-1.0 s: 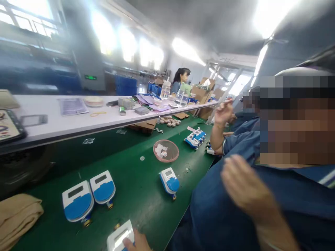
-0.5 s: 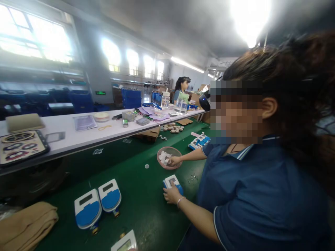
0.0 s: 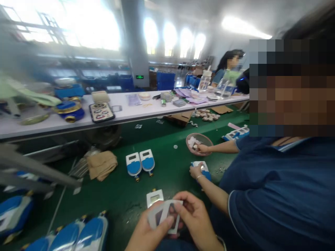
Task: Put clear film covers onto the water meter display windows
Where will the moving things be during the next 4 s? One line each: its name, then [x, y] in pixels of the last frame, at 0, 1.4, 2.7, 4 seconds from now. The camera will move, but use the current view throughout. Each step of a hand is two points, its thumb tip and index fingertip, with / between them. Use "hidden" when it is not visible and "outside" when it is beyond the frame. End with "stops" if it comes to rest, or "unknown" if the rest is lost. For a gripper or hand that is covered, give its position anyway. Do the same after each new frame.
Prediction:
stack of grey-framed film covers: [163, 216] [161, 225] [156, 230] [165, 206]
left hand: [171, 217]/[173, 209] [173, 219]/[181, 216] [166, 222]/[179, 220] [167, 201]/[174, 196]
right hand: [173, 204]/[168, 203] [177, 215]/[175, 205] [176, 221]/[170, 212] [179, 200]/[172, 195]

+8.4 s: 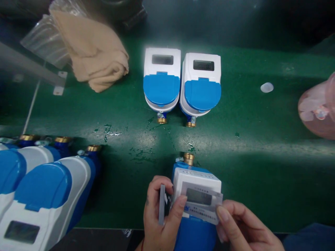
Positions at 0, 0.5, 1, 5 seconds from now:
stack of grey-framed film covers: [162, 204] [162, 205] [162, 205] [91, 202]
blue and white water meter: [47, 201] [47, 201] [47, 201] [254, 216]
left hand: [177, 193]/[172, 192] [176, 192]/[172, 193] [176, 191]/[173, 194] [103, 186]/[111, 184]

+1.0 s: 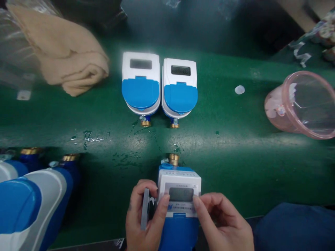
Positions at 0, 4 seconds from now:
stack of grey-framed film covers: [145, 208] [66, 217]
blue and white water meter: [32, 206] [229, 205]
left hand: [159, 193]/[156, 196] [80, 199]/[90, 195]
right hand: [194, 196]/[201, 201] [252, 233]/[252, 197]

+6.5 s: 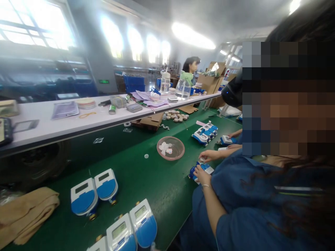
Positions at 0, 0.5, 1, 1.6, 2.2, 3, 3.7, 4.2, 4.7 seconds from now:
right hand: [194, 162]/[194, 157] [193, 164]/[194, 159] [203, 242]/[203, 235] outside outside outside outside outside outside

